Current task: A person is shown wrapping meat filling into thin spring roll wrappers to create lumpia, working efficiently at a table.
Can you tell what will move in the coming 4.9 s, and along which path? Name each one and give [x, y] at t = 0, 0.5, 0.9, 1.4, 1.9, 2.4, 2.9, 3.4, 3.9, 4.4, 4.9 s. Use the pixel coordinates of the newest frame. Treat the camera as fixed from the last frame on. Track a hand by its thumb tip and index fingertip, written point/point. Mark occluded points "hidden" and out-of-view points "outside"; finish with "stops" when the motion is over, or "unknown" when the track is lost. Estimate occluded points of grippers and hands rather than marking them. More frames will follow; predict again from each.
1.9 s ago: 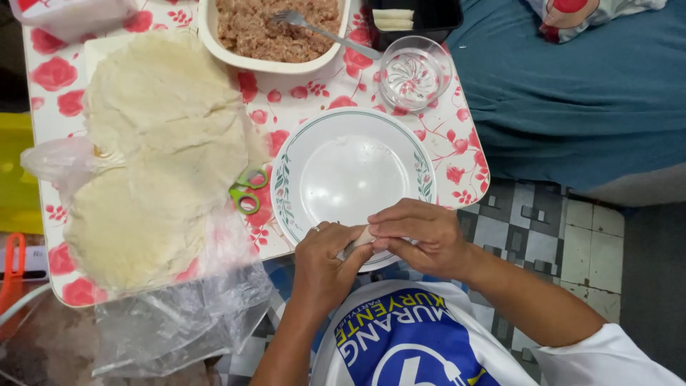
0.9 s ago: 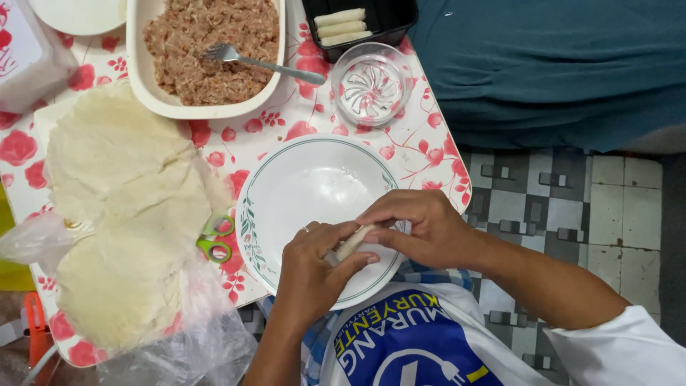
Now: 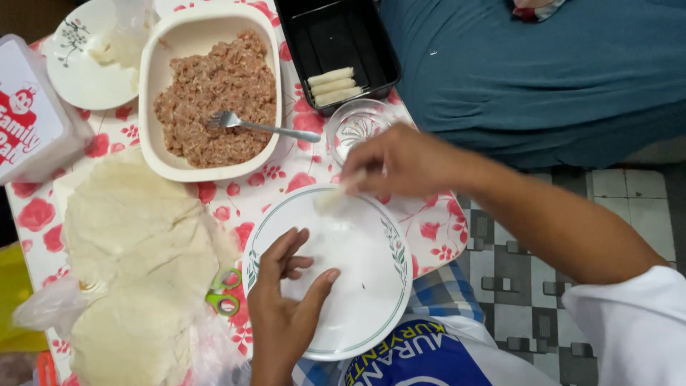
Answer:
rolled lumpia: [337, 194] [327, 60] [320, 65] stops
left hand: [333, 274]/[292, 233] [302, 284]/[269, 253] [302, 285]/[272, 255] [303, 284]/[276, 255] [303, 283]/[277, 256] [303, 285]/[277, 255] [301, 283]/[276, 256] [304, 304]/[288, 277] [147, 327]/[119, 313] [132, 229]/[115, 207] [131, 244]/[113, 225]
right hand: [348, 190]/[343, 185] [331, 60]/[336, 59] [330, 63]/[326, 58] [334, 62]/[318, 65] [356, 44]/[332, 37] [340, 47]/[326, 34] [356, 32]/[339, 10] [387, 200]/[388, 175] [389, 239]/[397, 213] [390, 233]/[397, 207] [381, 255]/[388, 223]

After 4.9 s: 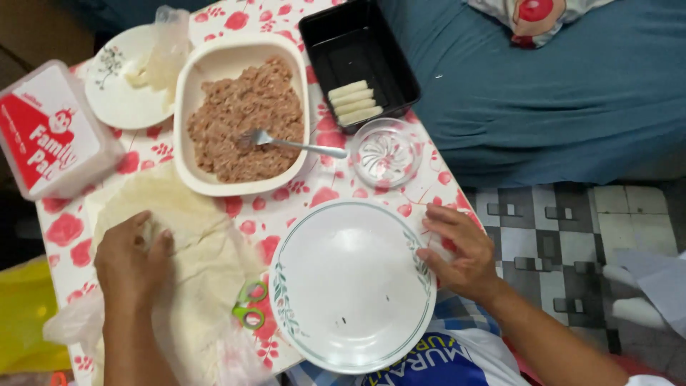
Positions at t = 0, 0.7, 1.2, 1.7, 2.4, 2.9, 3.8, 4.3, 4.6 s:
thin spring roll wrapper: [188, 252] [149, 209] [134, 245] [129, 302] [102, 335] [151, 293] [118, 272] [134, 293] [126, 308]
left hand: [165, 234]/[148, 215] [129, 207]/[93, 192] [121, 256]/[64, 241] [127, 309]/[55, 290] [95, 335]/[47, 307] [200, 329]/[155, 307] [61, 289]/[64, 285] [139, 328]/[140, 321] [121, 339]/[125, 328]
right hand: [418, 254]/[427, 222] [421, 248]/[429, 218] [405, 258]/[415, 230] [361, 308]/[354, 282] [240, 278]/[215, 265] [180, 225]/[169, 210] [180, 214]/[175, 210] [178, 231]/[161, 226] [144, 255]/[141, 243]

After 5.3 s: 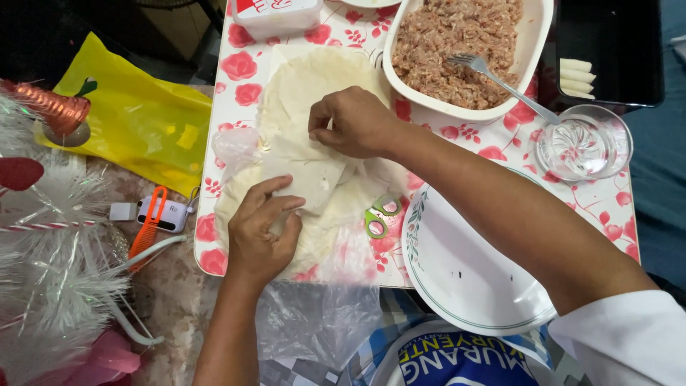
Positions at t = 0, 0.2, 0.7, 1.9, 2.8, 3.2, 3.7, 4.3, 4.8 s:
thin spring roll wrapper: [305, 177] [304, 178] [306, 169] [335, 202] [522, 278] [492, 280] [494, 269] [494, 264] [485, 270]
folded piece of spring roll wrapper: [300, 148] [292, 149] [306, 101] [346, 107] stops
left hand: [293, 212]/[303, 203] [297, 211]/[307, 202] [299, 209]/[309, 201] [306, 183]/[320, 183] [488, 218]/[492, 198] [465, 252]/[475, 230] [467, 230]/[462, 231] [465, 218]/[460, 217] [458, 216]/[453, 215]
right hand: [316, 136]/[315, 132] [311, 160]/[301, 139] [323, 116]/[316, 102] [334, 68]/[332, 24] [568, 307]/[560, 222] [532, 275]/[521, 255] [540, 220]/[521, 218] [528, 273]/[527, 218] [506, 283]/[498, 252]

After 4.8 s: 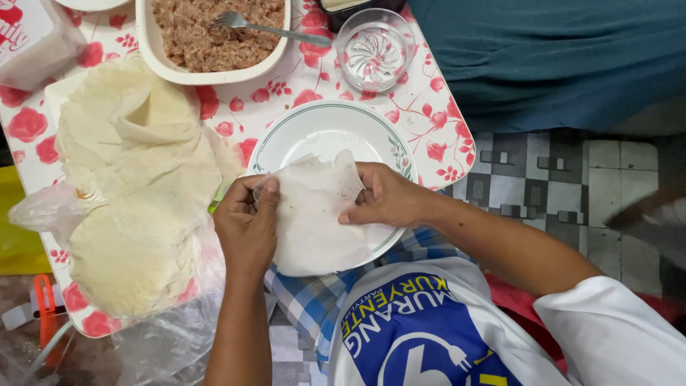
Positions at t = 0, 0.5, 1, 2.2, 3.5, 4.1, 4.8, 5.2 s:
thin spring roll wrapper: [318, 217] [319, 202] [430, 190] [360, 249] [338, 255] [340, 256] [346, 254] [349, 257]
left hand: [268, 179]/[271, 179] [276, 184]/[275, 180] [467, 252]/[451, 219] [315, 222]/[310, 221] [317, 239]/[308, 247] [326, 232]/[314, 228] [330, 234]/[325, 223] [337, 235]/[328, 223]
right hand: [337, 220]/[323, 194] [354, 186]/[332, 194] [389, 142]/[337, 162] [362, 112]/[320, 132] [333, 233]/[329, 213] [332, 230]/[328, 218] [333, 221]/[332, 208] [338, 215]/[336, 210]

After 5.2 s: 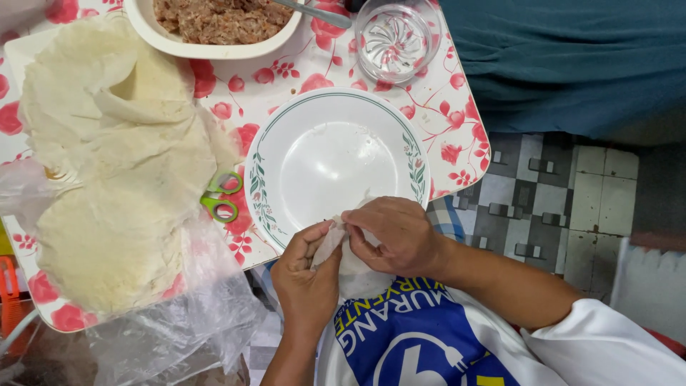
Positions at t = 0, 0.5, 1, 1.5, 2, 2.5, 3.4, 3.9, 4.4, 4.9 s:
left hand: [342, 239]/[333, 226] [334, 244]/[325, 223] [338, 238]/[327, 222] [330, 238]/[312, 232] [331, 241]/[312, 235] [341, 239]/[313, 229] [330, 240]/[308, 226] [334, 244]/[307, 225] [346, 239]/[322, 219] [343, 242]/[322, 221]
right hand: [348, 221]/[347, 217] [352, 217]/[339, 211] [350, 232]/[337, 217] [344, 233]/[352, 223] [342, 231]/[342, 224] [343, 229]/[343, 222] [353, 225]/[341, 211] [349, 231]/[343, 210] [354, 224]/[343, 218] [356, 245]/[346, 207]

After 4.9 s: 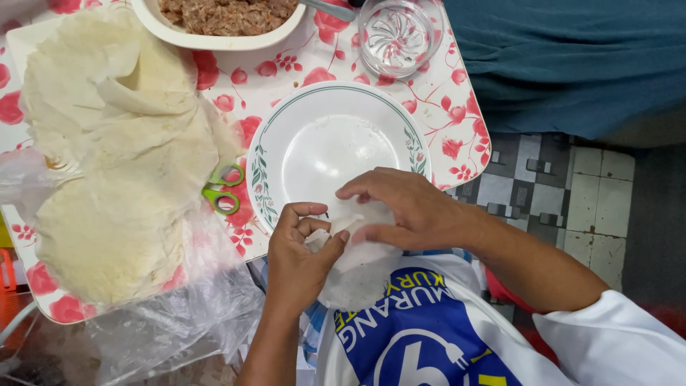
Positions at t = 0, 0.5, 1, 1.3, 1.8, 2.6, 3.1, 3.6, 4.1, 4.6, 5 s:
thin spring roll wrapper: [357, 255] [352, 255] [349, 246] [344, 254] [348, 219] [346, 201] [341, 194] [340, 196] [332, 203] [337, 202] [343, 193]
left hand: [341, 233]/[321, 212] [332, 212]/[332, 217] [328, 207]/[324, 194] [328, 205]/[325, 196] [303, 194]/[293, 165] [291, 171]/[282, 151] [286, 154]/[281, 137] [284, 154]/[274, 139] [282, 155]/[276, 143] [298, 145]/[287, 128] [302, 177]/[285, 145]
right hand: [354, 234]/[344, 197] [352, 211]/[337, 206] [350, 205]/[336, 197] [342, 231]/[331, 204] [359, 172]/[353, 177] [348, 135]/[343, 133] [351, 152]/[343, 119] [353, 146]/[347, 143] [359, 136]/[350, 133] [335, 154]/[329, 136] [354, 140]/[346, 133]

